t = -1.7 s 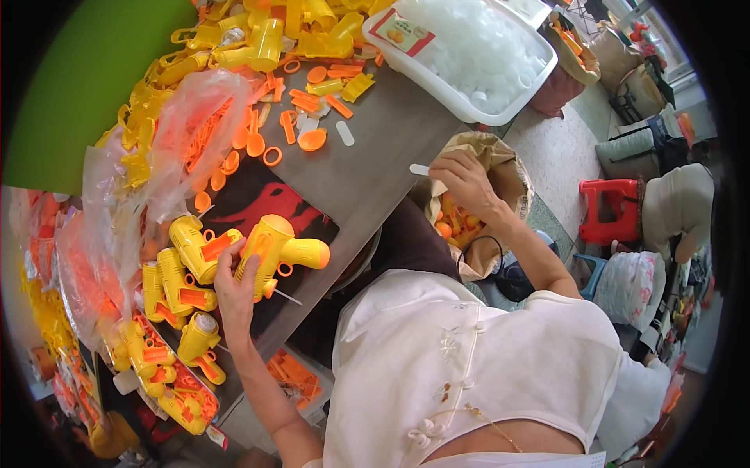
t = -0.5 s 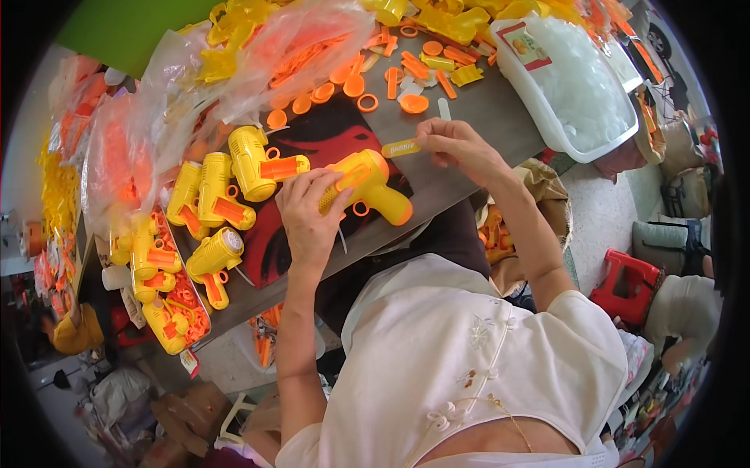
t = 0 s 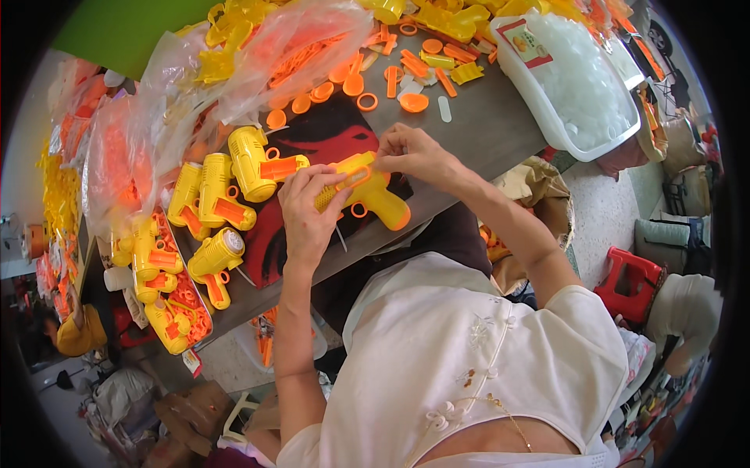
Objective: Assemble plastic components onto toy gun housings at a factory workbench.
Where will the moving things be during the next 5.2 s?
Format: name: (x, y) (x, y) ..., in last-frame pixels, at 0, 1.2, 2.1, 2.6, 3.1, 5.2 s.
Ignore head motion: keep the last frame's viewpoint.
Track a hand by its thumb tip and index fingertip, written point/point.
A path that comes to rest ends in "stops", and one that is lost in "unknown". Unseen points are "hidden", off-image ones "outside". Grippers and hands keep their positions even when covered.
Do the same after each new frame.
yellow toy gun with orange caps: (367, 186) (365, 187) (531, 232) hidden hidden hidden
small oblong label sticker: (357, 161) (345, 170) hidden hidden hidden hidden
yellow toy gun housing with orange grip: (254, 164) (254, 164) (267, 156) (309, 159) (323, 169) (341, 193)
left hand: (348, 193)/(340, 178) (347, 196)/(349, 188) (246, 174)/(237, 164) (304, 164)/(278, 141) (331, 175)/(306, 144) (366, 252)/(351, 215)
right hand: (377, 166)/(381, 158) (363, 167)/(357, 155) (539, 227)/(549, 210) (441, 137)/(439, 129) (408, 109)/(407, 87) (386, 229)/(383, 193)

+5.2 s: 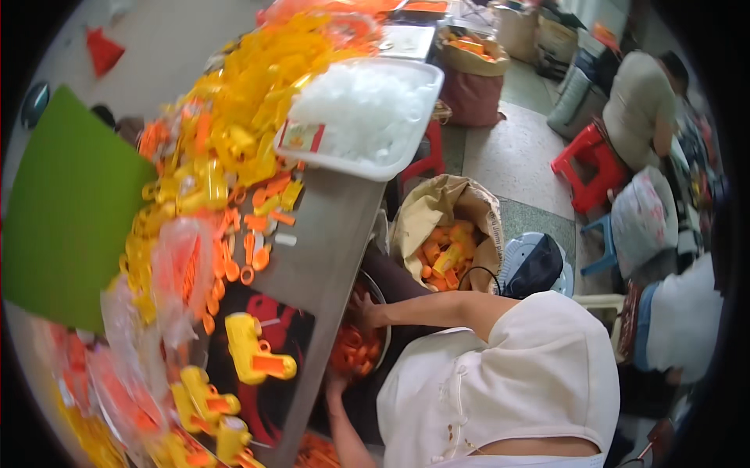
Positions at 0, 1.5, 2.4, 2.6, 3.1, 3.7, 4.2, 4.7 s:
yellow toy gun housing with orange grip: (250, 349) (250, 349) (250, 349) (250, 349) (250, 349) (253, 324) (214, 348) (214, 359)
handful of orange plastic rings: hidden (362, 333) (393, 312) (338, 255) (268, 188) (260, 193) stops
orange muzzle ring: hidden hidden hidden hidden hidden hidden (294, 310) (276, 297)
left hand: (365, 357)/(334, 337) (349, 322)/(331, 316) (406, 321)/(366, 299) (354, 265)/(316, 243) (249, 183)/(233, 187) (264, 328)/(237, 321) (253, 357)/(218, 340) (263, 352)/(227, 340)
right hand: (367, 329)/(345, 303) (340, 325)/(336, 307) (421, 316)/(400, 295) (369, 259)/(347, 235) (275, 181)/(272, 147) (298, 218)/(291, 212) (286, 302)/(282, 303) (289, 311)/(261, 293)

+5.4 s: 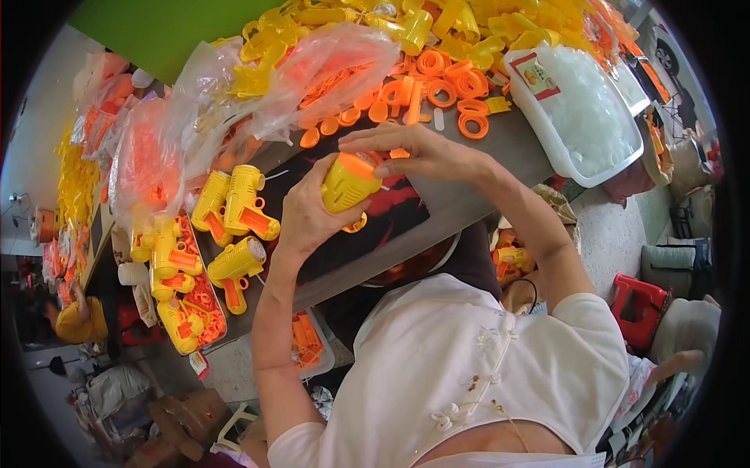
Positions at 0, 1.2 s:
yellow toy gun housing with orange grip: (348, 187) (370, 220)
left hand: (369, 203)/(341, 157) (375, 236)/(373, 190)
right hand: (378, 176)/(345, 149) (351, 184)/(342, 193)

